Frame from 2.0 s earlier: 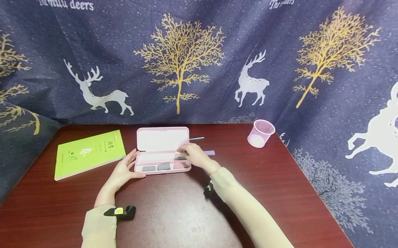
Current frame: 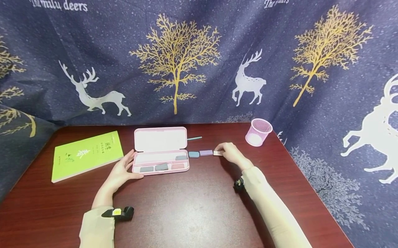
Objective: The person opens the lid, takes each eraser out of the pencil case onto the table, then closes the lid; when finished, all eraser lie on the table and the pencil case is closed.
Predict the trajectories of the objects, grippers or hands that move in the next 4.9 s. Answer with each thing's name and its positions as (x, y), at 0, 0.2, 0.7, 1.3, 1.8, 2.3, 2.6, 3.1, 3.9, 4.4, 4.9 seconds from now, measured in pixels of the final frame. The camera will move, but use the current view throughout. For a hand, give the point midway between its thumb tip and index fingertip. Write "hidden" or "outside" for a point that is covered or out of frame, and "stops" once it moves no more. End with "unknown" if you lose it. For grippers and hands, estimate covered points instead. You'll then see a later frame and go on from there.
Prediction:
right hand: (216, 152) (216, 152) (216, 153) (216, 153) (215, 153) (215, 153) (215, 153) (210, 148) (188, 151) (179, 155) (177, 157)

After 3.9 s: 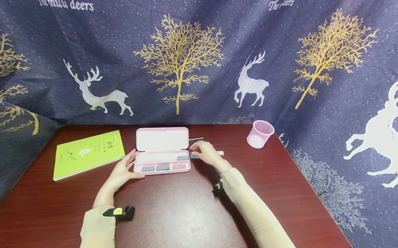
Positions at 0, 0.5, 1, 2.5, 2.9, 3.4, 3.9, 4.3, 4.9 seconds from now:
rounded gray eraser: (182, 158) (182, 158) (181, 158) (182, 158) (182, 158) (184, 152) (203, 150) (220, 147) (229, 152)
right hand: (190, 151) (181, 155) (179, 157) (179, 157) (179, 157) (182, 152) (201, 148) (218, 146) (227, 150)

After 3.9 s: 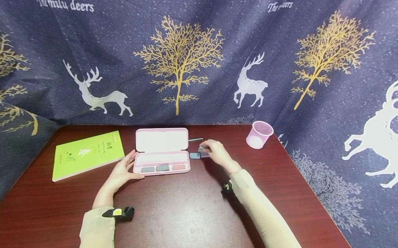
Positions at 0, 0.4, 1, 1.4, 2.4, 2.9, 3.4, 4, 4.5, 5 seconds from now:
rounded gray eraser: (203, 150) (220, 148) (229, 152) stops
right hand: (201, 148) (218, 147) (227, 151) (227, 152) (225, 154) (225, 153) (217, 147) (191, 148) (166, 155) (152, 166)

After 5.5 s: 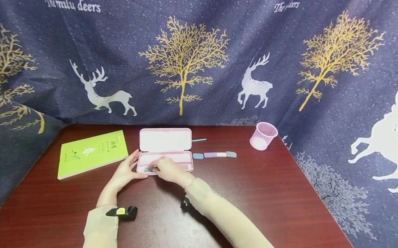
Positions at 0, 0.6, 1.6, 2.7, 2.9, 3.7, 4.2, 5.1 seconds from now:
rectangular gray eraser: (150, 169) (150, 169) (150, 169) (150, 169) (151, 168) (181, 159) (196, 160) (201, 164)
right hand: (149, 169) (149, 169) (148, 168) (148, 167) (150, 165) (180, 158) (195, 159) (199, 163)

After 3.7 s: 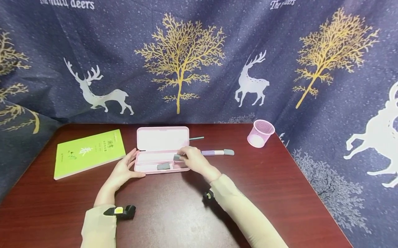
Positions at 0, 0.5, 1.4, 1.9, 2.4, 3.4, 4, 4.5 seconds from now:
rectangular gray eraser: (179, 158) (194, 159) (198, 163) stops
right hand: (177, 157) (193, 158) (197, 161) (196, 162) (197, 164) (196, 164) (192, 161) (180, 159)

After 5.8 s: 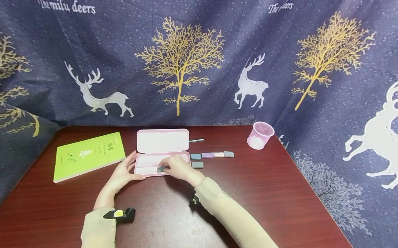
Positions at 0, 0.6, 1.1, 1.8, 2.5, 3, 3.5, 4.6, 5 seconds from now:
thick gray eraser: (162, 169) (162, 169) (162, 169) (163, 169) (163, 169) (163, 169) (164, 167) (203, 158) (211, 162)
right hand: (161, 169) (161, 168) (161, 168) (161, 168) (161, 168) (161, 168) (162, 165) (201, 157) (209, 161)

